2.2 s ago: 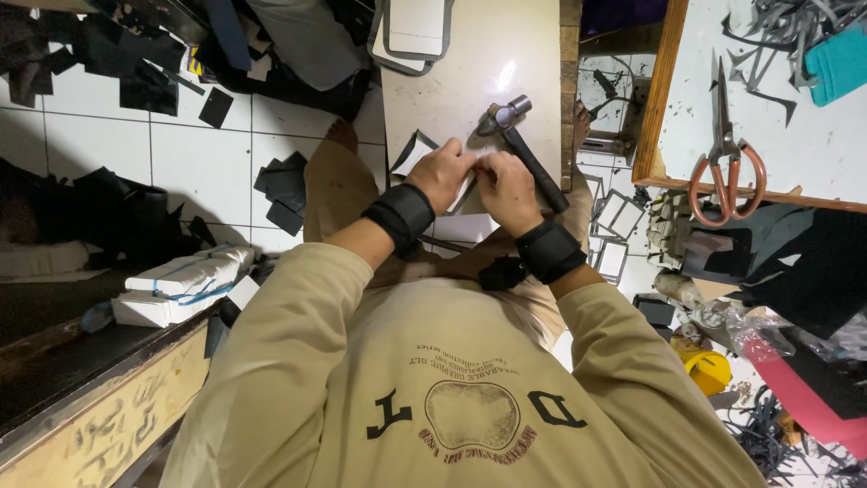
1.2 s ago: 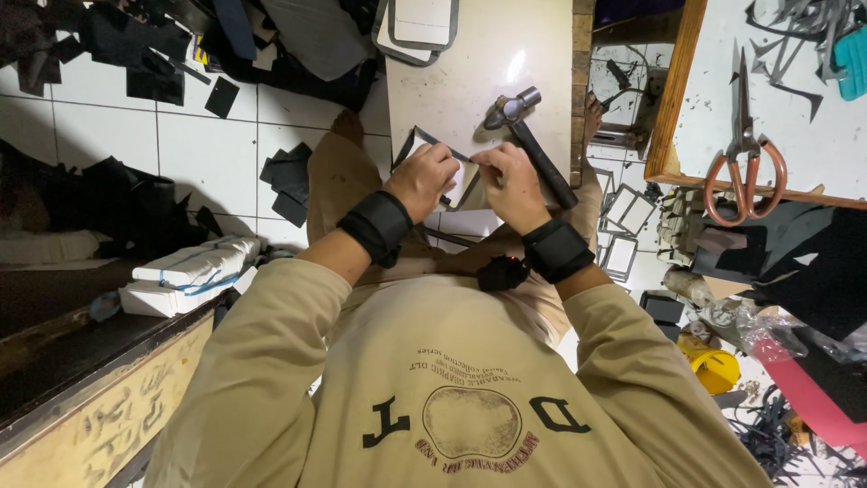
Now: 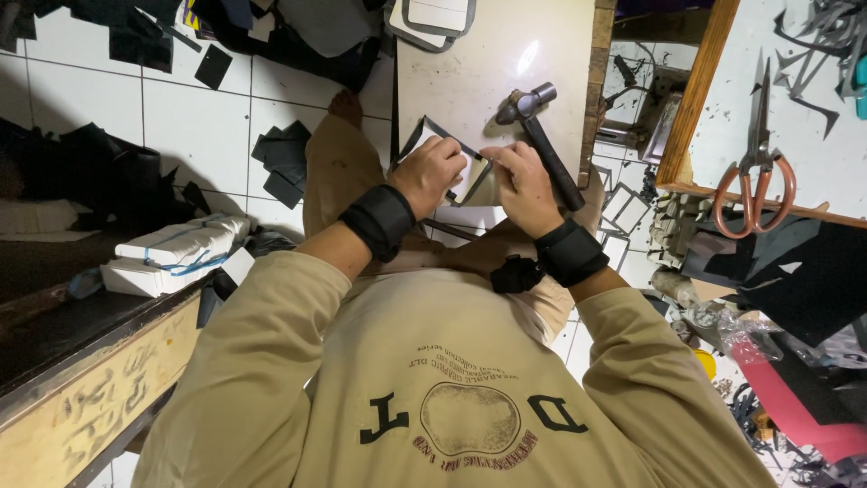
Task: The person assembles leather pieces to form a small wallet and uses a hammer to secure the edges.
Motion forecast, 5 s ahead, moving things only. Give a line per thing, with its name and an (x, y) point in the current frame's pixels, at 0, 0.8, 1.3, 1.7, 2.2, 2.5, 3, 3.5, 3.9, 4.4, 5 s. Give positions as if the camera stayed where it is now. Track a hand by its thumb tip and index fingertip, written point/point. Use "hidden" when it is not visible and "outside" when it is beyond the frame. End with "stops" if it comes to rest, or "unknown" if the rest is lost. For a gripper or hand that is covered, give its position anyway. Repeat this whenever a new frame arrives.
black leather wallet piece with white lining: (444, 159) (439, 161) (441, 156) (476, 134) (509, 144) (516, 155) (530, 174) (527, 172) (512, 181) (446, 199) (451, 185)
left hand: (460, 180)/(458, 170) (458, 184)/(457, 173) (438, 192)/(436, 183) (448, 139)/(454, 114) (466, 141)/(467, 111) (469, 152)/(467, 117) (475, 176)/(479, 143) (480, 182)/(472, 141) (497, 224)/(519, 211) (442, 172)/(433, 160) (443, 181)/(444, 168)
right hand: (497, 163)/(484, 153) (493, 179)/(466, 160) (495, 168)/(479, 142) (515, 160)/(521, 142) (536, 163)/(563, 131) (546, 175)/(578, 143) (558, 191)/(592, 163) (556, 188)/(591, 159) (590, 183)/(556, 151) (473, 175)/(468, 166) (466, 151)/(462, 143)

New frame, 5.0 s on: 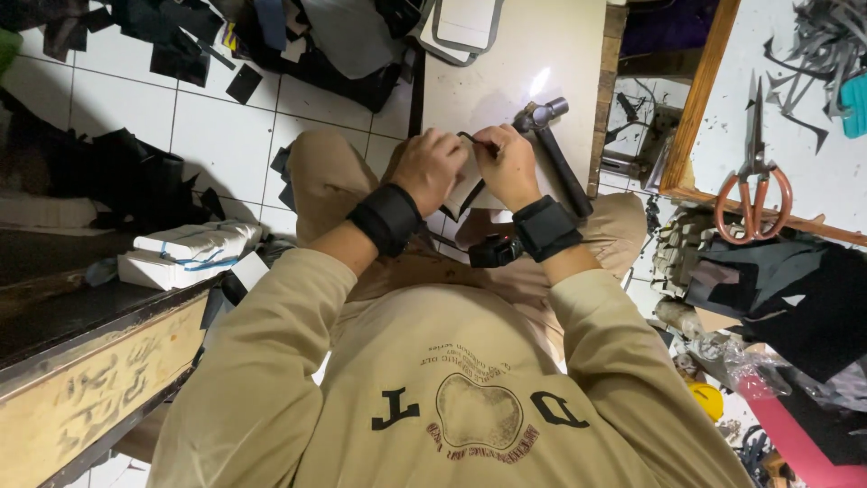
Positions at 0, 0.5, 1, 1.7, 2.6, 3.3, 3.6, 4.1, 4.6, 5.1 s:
black leather wallet piece with white lining: (463, 176) (459, 178) (462, 185) (461, 165) (472, 133) (525, 139) (523, 139) (469, 144) (446, 158) (446, 159)
left hand: (457, 173)/(458, 160) (466, 185)/(463, 160) (459, 187)/(468, 154) (461, 186)/(466, 154) (460, 152)/(466, 138) (490, 141)/(493, 126) (489, 139)/(493, 126) (464, 156)/(469, 149) (456, 182)/(459, 173) (460, 185)/(459, 179)
right hand: (479, 146)/(476, 138) (477, 159)/(467, 148) (490, 177)/(475, 158) (491, 179)/(484, 165) (538, 153)/(535, 139) (554, 149)/(552, 153) (549, 150)/(550, 154) (516, 170)/(523, 143) (479, 186)/(484, 174) (483, 182)/(485, 174)

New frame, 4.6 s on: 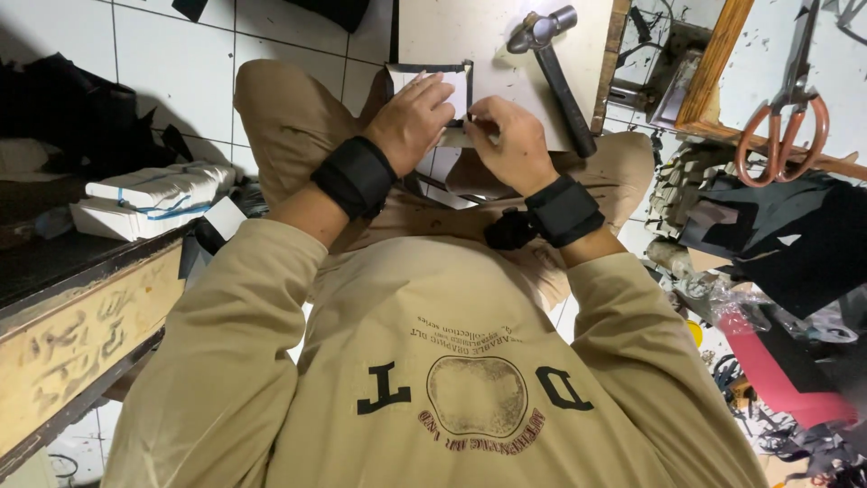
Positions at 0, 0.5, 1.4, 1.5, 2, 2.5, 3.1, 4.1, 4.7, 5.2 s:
right hand: (469, 128)/(475, 113) (474, 123)/(475, 112) (474, 127)/(471, 122) (474, 126)/(474, 123) (471, 140)/(471, 124) (471, 133)/(471, 128) (474, 132)/(471, 129) (460, 135)/(457, 130) (463, 132)/(467, 127) (457, 155)/(455, 144)

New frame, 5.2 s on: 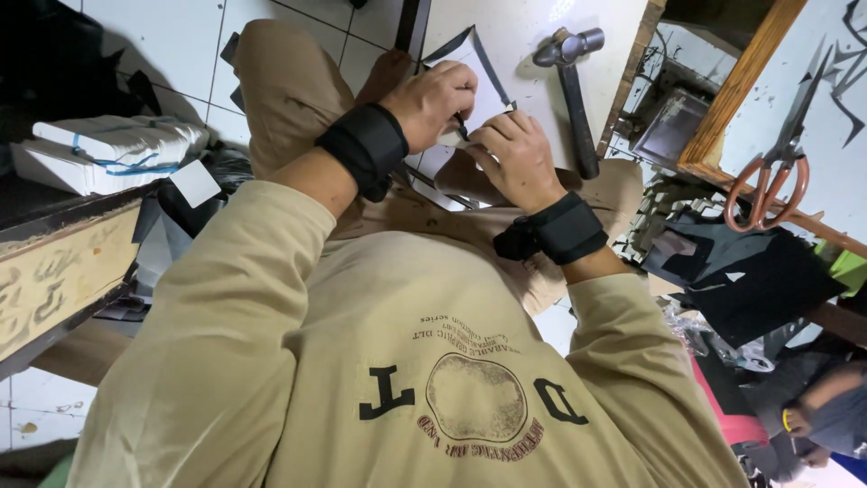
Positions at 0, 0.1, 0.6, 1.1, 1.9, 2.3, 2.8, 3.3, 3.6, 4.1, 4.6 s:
ball-peen hammer with black handle: (572, 95) (572, 95) (572, 95) (572, 95) (572, 95) (572, 95) (570, 84) (488, 155) (493, 149) (492, 151) (574, 94)
right hand: (472, 152)/(473, 141) (474, 145)/(474, 139) (476, 141)/(474, 137) (476, 142)/(476, 131) (477, 136)/(480, 128) (476, 131)/(477, 130) (554, 88)/(584, 65) (481, 159)/(494, 138) (481, 156)/(497, 140) (481, 154)/(497, 142) (561, 103)/(579, 75)

